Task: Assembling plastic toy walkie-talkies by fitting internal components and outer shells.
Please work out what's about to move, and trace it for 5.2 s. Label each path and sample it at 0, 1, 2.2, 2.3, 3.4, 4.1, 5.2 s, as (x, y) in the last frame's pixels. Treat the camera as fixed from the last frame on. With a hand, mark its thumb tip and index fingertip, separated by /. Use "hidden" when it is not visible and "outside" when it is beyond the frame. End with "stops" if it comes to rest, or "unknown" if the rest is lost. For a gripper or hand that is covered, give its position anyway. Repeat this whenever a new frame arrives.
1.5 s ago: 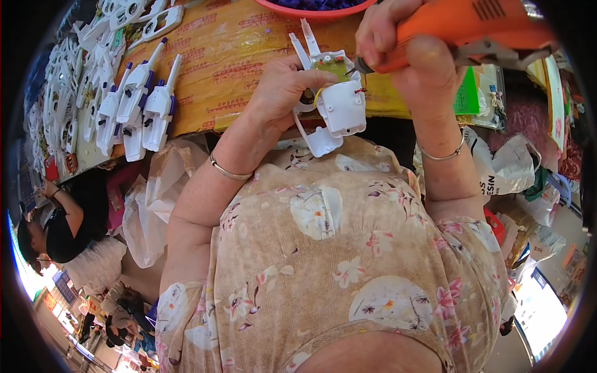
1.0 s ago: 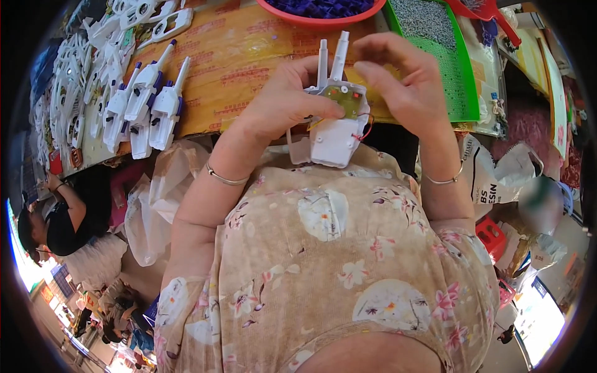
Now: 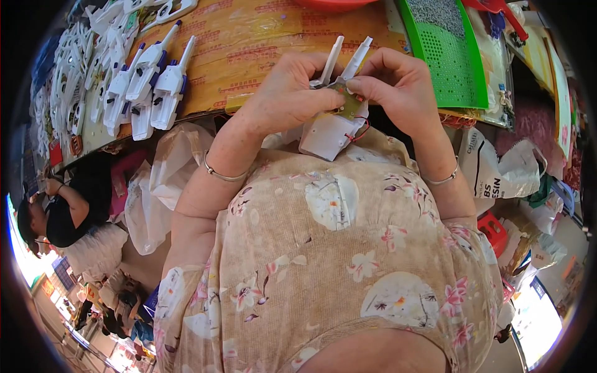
white walkie-talkie back shell with circuit board: (336, 119) (339, 120) (336, 114) (336, 111) (328, 104) (325, 104) (322, 104)
white walkie-talkie front shell with speaker: (317, 84) (322, 83) (310, 101) (311, 93) (300, 93) (297, 92) (295, 91)
left hand: (344, 98)/(357, 89) (346, 100)/(358, 88) (340, 74)/(351, 75) (331, 74)/(340, 76) (321, 70)/(330, 72) (317, 68)/(327, 72) (314, 69)/(323, 71)
right hand: (354, 83)/(360, 81) (356, 78)/(355, 76) (389, 62)/(387, 68) (410, 57)/(407, 62) outside outside outside

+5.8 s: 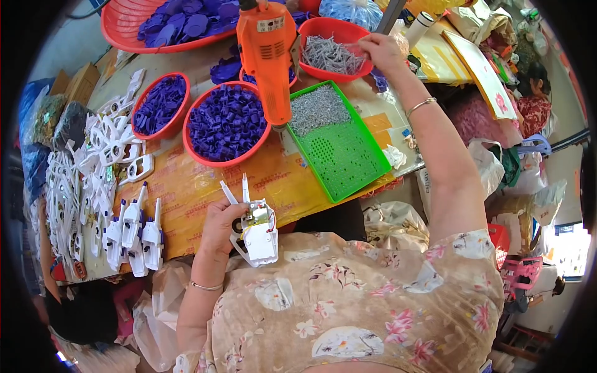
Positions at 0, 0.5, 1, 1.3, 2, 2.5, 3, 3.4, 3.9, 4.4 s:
white walkie-talkie back shell with circuit board: (260, 231) (259, 233) (254, 241) (253, 243) (260, 235) (263, 243) stops
white walkie-talkie front shell with speaker: (237, 228) (236, 231) (228, 245) (231, 245) (235, 239) (241, 251) stops
small metal spring: (349, 44) (340, 69) (255, 203) (249, 208) (259, 192) (259, 194) (262, 196) (251, 193) (249, 197) (244, 206)
left hand: (245, 206)/(252, 204) (242, 210)/(250, 207) (230, 218)/(238, 205) (232, 225)/(238, 215) (240, 214)/(247, 210) (250, 217)/(259, 214) (250, 222)/(262, 215) (251, 222)/(262, 215) (250, 213)/(261, 211) (246, 214)/(257, 212)
right hand: (360, 44)/(359, 44) (356, 74)/(352, 72) (274, 203)/(272, 203) (268, 211)/(265, 210) (268, 191)/(263, 189) (271, 198)/(267, 197) (262, 195)/(254, 187) (254, 196)/(246, 187) (252, 200)/(244, 191) (248, 206)/(240, 197)

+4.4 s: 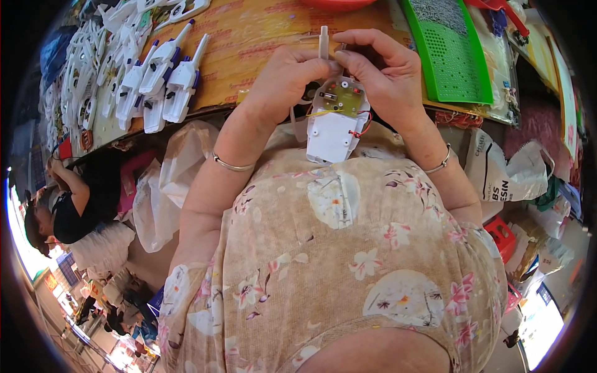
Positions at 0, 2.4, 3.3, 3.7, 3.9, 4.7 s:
white walkie-talkie back shell with circuit board: (338, 116) (333, 109) (322, 92) (337, 102) (343, 101) (345, 104)
white walkie-talkie front shell with speaker: (302, 110) (300, 99) (292, 81) (307, 87) (313, 88) (315, 90)
orange electric screwdriver: hidden hidden (462, 3) (484, 32) (492, 42) (487, 40)
small metal spring: (338, 53) (327, 52) (312, 39) (332, 47) (338, 48) (338, 50)
left hand: (332, 67)/(343, 72) (322, 59)/(330, 72) (306, 45)/(319, 54) (327, 51)/(338, 64) (334, 56)/(339, 68) (335, 59)/(343, 68)

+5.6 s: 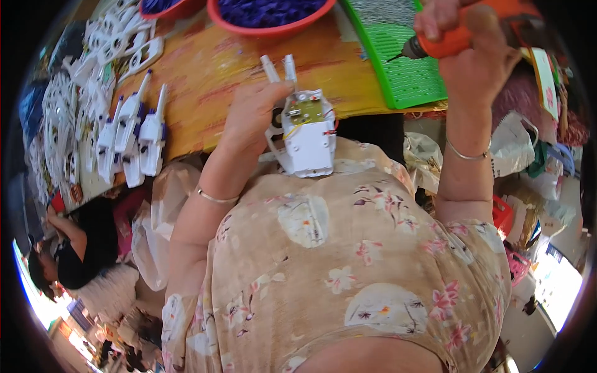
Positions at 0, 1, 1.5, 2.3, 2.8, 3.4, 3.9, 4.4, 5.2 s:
white walkie-talkie back shell with circuit board: (309, 129) (319, 127) (318, 127) (319, 128) (306, 126) (292, 136) (277, 95) (277, 85) (299, 117)
white walkie-talkie front shell with speaker: (277, 123) (286, 126) (285, 127) (286, 127) (271, 128) (256, 137) (237, 105) (229, 92) (273, 83)
orange electric screwdriver: (476, 26) (401, 6) (397, 5) (394, 10) hidden hidden outside stops
small metal spring: hidden hidden hidden hidden hidden (277, 77) hidden hidden (290, 67)
left hand: (289, 85)/(303, 92) (302, 82)/(309, 90) (300, 83)/(306, 93) (299, 83)/(310, 91) (293, 107)/(303, 88) (280, 114)/(293, 95) (214, 72)/(240, 57) (236, 78)/(239, 61) (288, 102)/(278, 75)
right hand: (534, 58)/(507, 14) (300, 8)/outside (269, 12)/outside (300, 26)/outside (348, 37)/(343, 15) (275, 59)/(265, 54) (265, 132)/(260, 93) (260, 132)/(264, 116) (288, 2)/outside

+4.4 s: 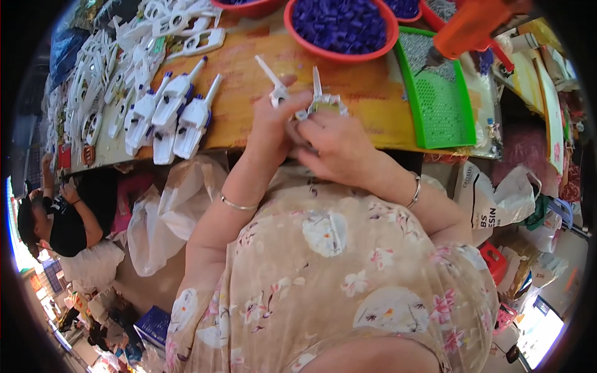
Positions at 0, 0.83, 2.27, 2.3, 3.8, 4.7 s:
white walkie-talkie back shell with circuit board: (327, 105) (337, 139) (324, 152) (324, 152) (310, 84) (321, 101)
white walkie-talkie front shell with speaker: (284, 100) (321, 103) (307, 110) (306, 110) (286, 96) (345, 89)
purple plastic knob: hidden hidden (346, 121) (346, 121) (315, 68) (308, 66)
left hand: (295, 90)/(294, 75) (332, 123)/(326, 97) (326, 129)/(331, 101) (327, 129)/(331, 101) (230, 78)/(305, 70) (313, 96)/(311, 69)
right hand: (303, 144)/(313, 130) (348, 34)/(339, 27) (353, 117)/(346, 114) (354, 118)/(347, 115) (300, 124)/(296, 109) (341, 111)/(346, 86)

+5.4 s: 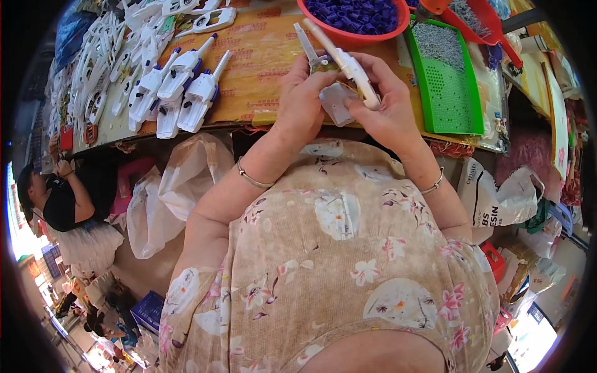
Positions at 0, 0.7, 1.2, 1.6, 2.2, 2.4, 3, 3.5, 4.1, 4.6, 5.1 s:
white walkie-talkie back shell with circuit board: (332, 88) (340, 93) (326, 93) (326, 95) (326, 94) (327, 95) (333, 89) (349, 84) (357, 83) (344, 80) (338, 88)
white walkie-talkie front shell with speaker: (355, 73) (373, 64) (344, 86) (347, 89) (346, 88) (345, 89) (354, 88) (367, 79) (377, 80) (364, 75) (358, 81)
purple plastic knob: (321, 53) (322, 60) (318, 62) (322, 65) (323, 62) (321, 64) (336, 57) (348, 52) (359, 50) (344, 49) hidden
left hand: (334, 72)/(332, 52) (346, 83)/(338, 66) (339, 85)/(338, 68) (344, 86)/(343, 68) (337, 89)/(342, 70) (336, 92)/(343, 72) (339, 103)/(349, 81) outside outside (316, 82)/(320, 70) (321, 91)/(326, 80)
right hand: (350, 95)/(349, 58) (380, 62)/(363, 60) (330, 113)/(354, 70) (337, 117)/(356, 69) (340, 116)/(355, 68) (340, 120)/(356, 70) (345, 111)/(358, 70) (352, 107)/(366, 64) (361, 105)/(377, 66) (348, 101)/(364, 66) (341, 108)/(361, 68)

